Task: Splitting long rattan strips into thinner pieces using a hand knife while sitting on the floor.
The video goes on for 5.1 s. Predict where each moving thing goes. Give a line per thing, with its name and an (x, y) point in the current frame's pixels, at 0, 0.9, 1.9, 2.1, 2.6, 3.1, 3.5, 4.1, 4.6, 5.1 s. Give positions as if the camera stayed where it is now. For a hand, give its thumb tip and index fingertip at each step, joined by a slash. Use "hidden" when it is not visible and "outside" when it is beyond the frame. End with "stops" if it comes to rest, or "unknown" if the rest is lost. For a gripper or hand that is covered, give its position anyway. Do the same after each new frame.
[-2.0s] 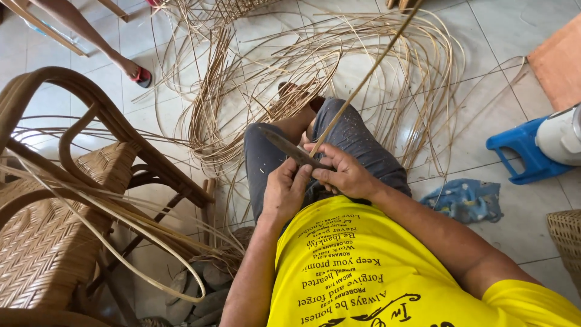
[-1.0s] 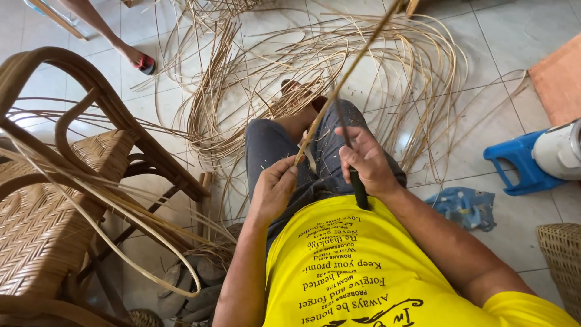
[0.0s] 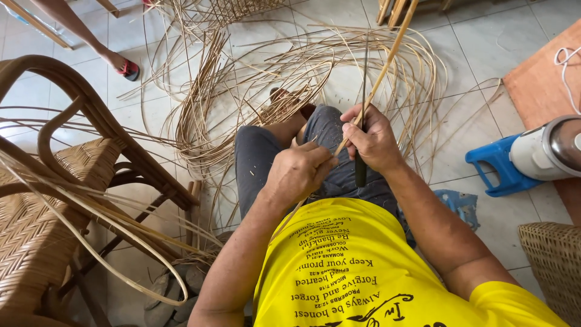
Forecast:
black-handled knife: (363, 111) (373, 103) (359, 110) (340, 175) (348, 176) (364, 125) (382, 93) (359, 143) (348, 165) (342, 189)
long rattan strip: (358, 118) (349, 136) (347, 123) (341, 116) (353, 121) (344, 122) (354, 112) (336, 113) (332, 117) (340, 125)
left hand: (332, 162)/(333, 157) (318, 168)/(302, 177) (312, 171)/(321, 163) (309, 166)/(315, 161) (310, 172)/(315, 168) (307, 179)/(313, 175) (300, 193)/(307, 188) (304, 177)/(312, 170) (305, 176)/(309, 173) (304, 183)/(311, 181)
right hand: (346, 126)/(344, 118) (353, 117)/(350, 111) (341, 118)/(336, 112) (332, 145)/(314, 147) (334, 163)/(318, 144) (359, 116)/(345, 94) (384, 92)/(370, 77) (352, 124)/(331, 104) (337, 148)/(321, 129) (331, 177)/(310, 152)

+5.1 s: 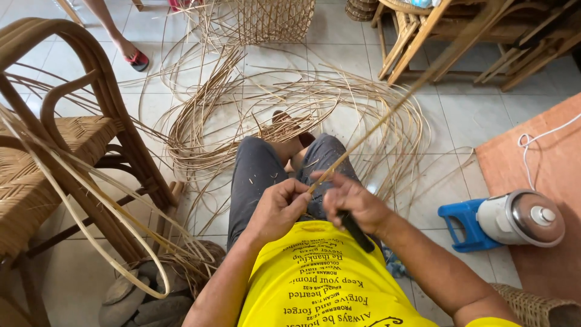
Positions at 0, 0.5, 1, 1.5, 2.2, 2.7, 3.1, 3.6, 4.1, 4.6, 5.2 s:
black-handled knife: (340, 211) (344, 211) (364, 188) (375, 160) (379, 142) (377, 167) (341, 179) (351, 153) (354, 149) (359, 151) (369, 172)
long rattan strip: (350, 151) (351, 159) (349, 158) (348, 153) (353, 154) (363, 158) (355, 154) (343, 158) (342, 162) (352, 155) (351, 155)
left hand: (307, 198)/(313, 198) (304, 206)/(309, 205) (302, 207)/(306, 205) (296, 214)/(302, 212) (285, 220)/(292, 217) (313, 214)/(322, 207) (326, 191)/(333, 185) (292, 170)/(301, 185) (329, 179)/(325, 182) (319, 166)/(318, 143) (308, 201)/(319, 196)
right hand: (331, 198)/(316, 171) (335, 195)/(319, 175) (356, 173)/(340, 151) (370, 148)/(360, 126) (382, 144)/(368, 129) (377, 156)/(368, 147) (344, 183)/(341, 175) (354, 158)/(343, 150) (358, 155)/(346, 148) (361, 154)/(351, 151) (362, 160)/(351, 141)

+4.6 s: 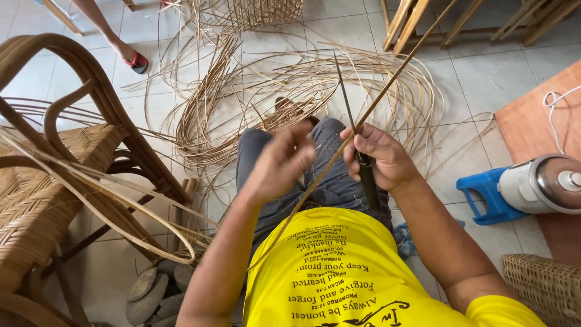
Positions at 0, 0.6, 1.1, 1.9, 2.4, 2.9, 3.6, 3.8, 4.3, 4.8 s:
black-handled knife: (355, 133) (367, 154) (382, 135) (368, 134) (383, 148) (321, 166) (305, 172) (301, 170) (286, 155) (279, 151)
long rattan strip: (349, 138) (347, 138) (353, 137) (351, 141) (358, 140) (332, 135) (319, 142) (314, 140) (300, 127) (300, 129)
left hand: (313, 153)/(310, 129) (306, 190)/(318, 183) (308, 196)/(317, 191) (291, 212)/(301, 206) (288, 217)/(294, 203) (313, 171)/(325, 153) (299, 179)/(308, 176) (296, 179)/(306, 180) (284, 164)/(298, 165) (282, 161)/(286, 167)
right hand: (358, 136)/(347, 133) (359, 142)/(346, 123) (377, 119)/(367, 94) (369, 138)/(359, 119) (380, 136)/(366, 122) (321, 166)/(313, 146) (310, 180)/(299, 153) (303, 177)/(293, 149) (293, 164)/(278, 129) (292, 164)/(283, 123)

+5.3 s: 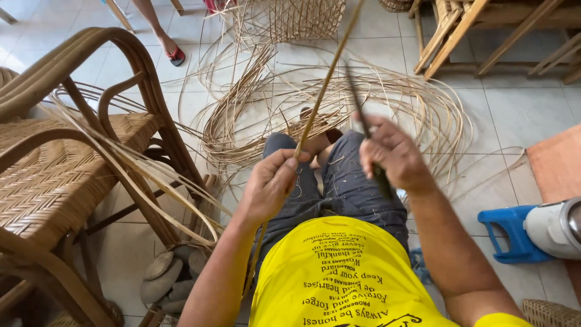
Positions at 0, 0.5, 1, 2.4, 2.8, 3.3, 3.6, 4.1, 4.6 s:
black-handled knife: (368, 134) (327, 168) (358, 170) (339, 178) (327, 189) (380, 132) (383, 119) (368, 160) (389, 144)
long rattan strip: (310, 123) (343, 134) (328, 136) (340, 138) (350, 151) (357, 151) (357, 151) (357, 148) (381, 133)
left hand: (291, 161)/(309, 158) (315, 171)/(326, 185) (304, 180)/(320, 172) (311, 192)/(325, 177) (316, 198)/(332, 193) (316, 205)/(327, 191) (329, 195)/(339, 187) (337, 148)/(331, 149) (351, 188)/(349, 184)
right hand: (364, 141)/(353, 125) (335, 181)/(323, 148) (354, 169)/(336, 155) (337, 202)/(332, 163) (336, 196)/(316, 174) (377, 136)/(368, 120) (359, 138)/(362, 130) (349, 159)/(348, 146) (369, 145)/(369, 134)

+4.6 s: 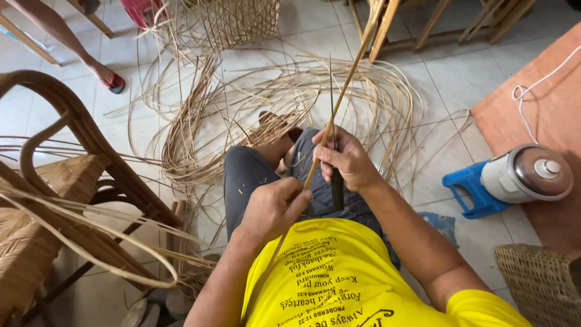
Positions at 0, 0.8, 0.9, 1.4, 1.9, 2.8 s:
black-handled knife: (335, 145) (313, 193) (299, 205) (336, 190) (336, 177) (336, 187)
long rattan strip: (325, 136) (311, 142) (304, 157) (313, 151) (310, 148) (314, 154)
left hand: (307, 196)/(305, 192) (290, 202)/(301, 199) (288, 199)/(297, 206) (285, 205)/(299, 207) (288, 207)/(300, 205) (287, 220)/(299, 217)
right hand: (316, 150)/(314, 139) (305, 178)/(291, 168) (301, 205)/(283, 188) (320, 177)/(307, 161) (323, 159)/(313, 149) (319, 166)/(315, 178)

